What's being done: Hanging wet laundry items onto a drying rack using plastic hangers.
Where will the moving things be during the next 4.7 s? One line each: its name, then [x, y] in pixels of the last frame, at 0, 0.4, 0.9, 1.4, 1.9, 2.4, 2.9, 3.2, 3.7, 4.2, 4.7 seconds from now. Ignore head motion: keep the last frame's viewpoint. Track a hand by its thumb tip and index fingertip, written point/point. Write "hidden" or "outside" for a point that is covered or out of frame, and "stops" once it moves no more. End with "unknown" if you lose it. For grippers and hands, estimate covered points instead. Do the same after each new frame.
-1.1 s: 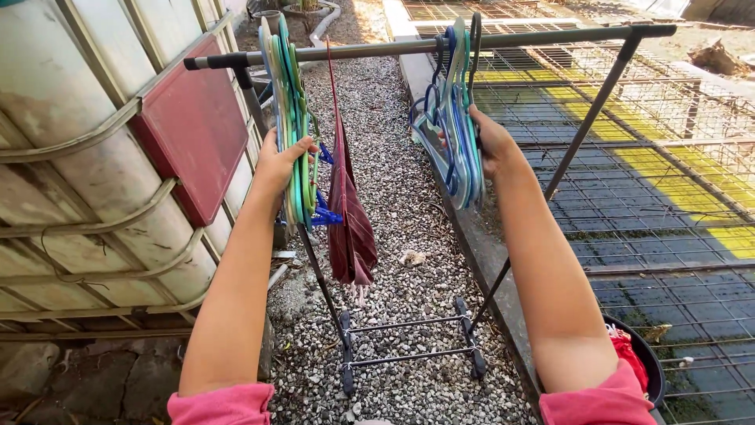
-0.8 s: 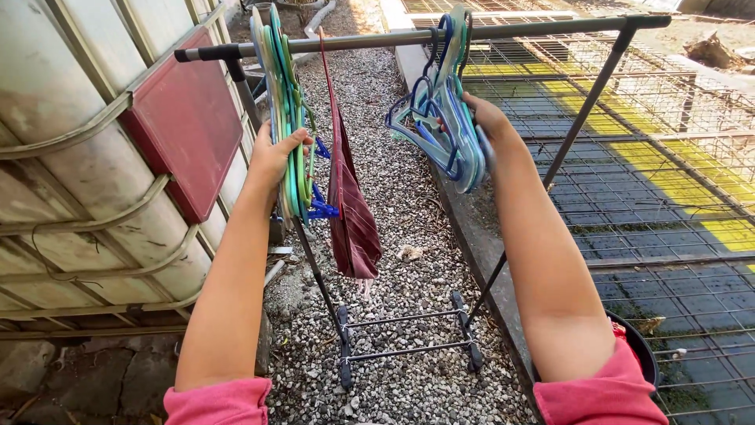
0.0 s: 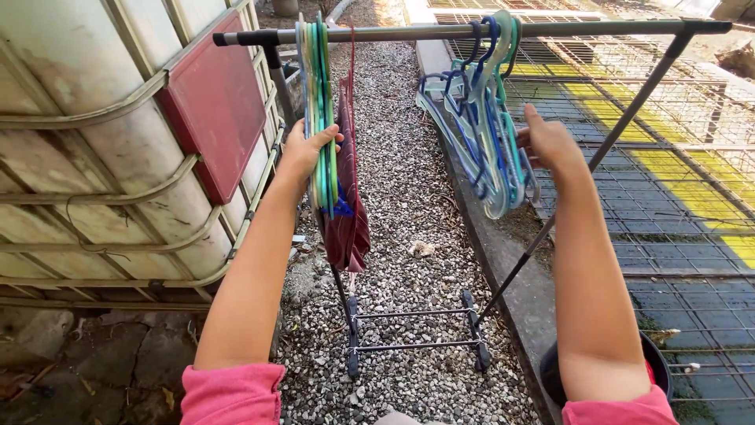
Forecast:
bunch of mostly green plastic hangers: [320, 120] [329, 121] [333, 120] [337, 123] [335, 113] [368, 143] [531, 158] [502, 154] [441, 106] [420, 108] [429, 114]
left hand: [334, 128]/[318, 121] [345, 124]/[327, 119] [335, 112]/[322, 115] [346, 129]/[334, 145] [350, 106]/[339, 138] [392, 144]/[376, 177] [603, 180]/[550, 219] [524, 168]/[499, 199] [443, 108]/[432, 139] [416, 114]/[408, 134] [423, 131]/[416, 139]
right hand: [527, 103]/[513, 138] [361, 152]/[354, 146] [322, 159]/[330, 157] [335, 164]/[339, 165] [333, 151]/[338, 154] [377, 196]/[384, 194] [547, 229]/[546, 221] [514, 216]/[514, 212] [444, 142]/[446, 145] [438, 123]/[435, 144] [445, 143]/[433, 137]

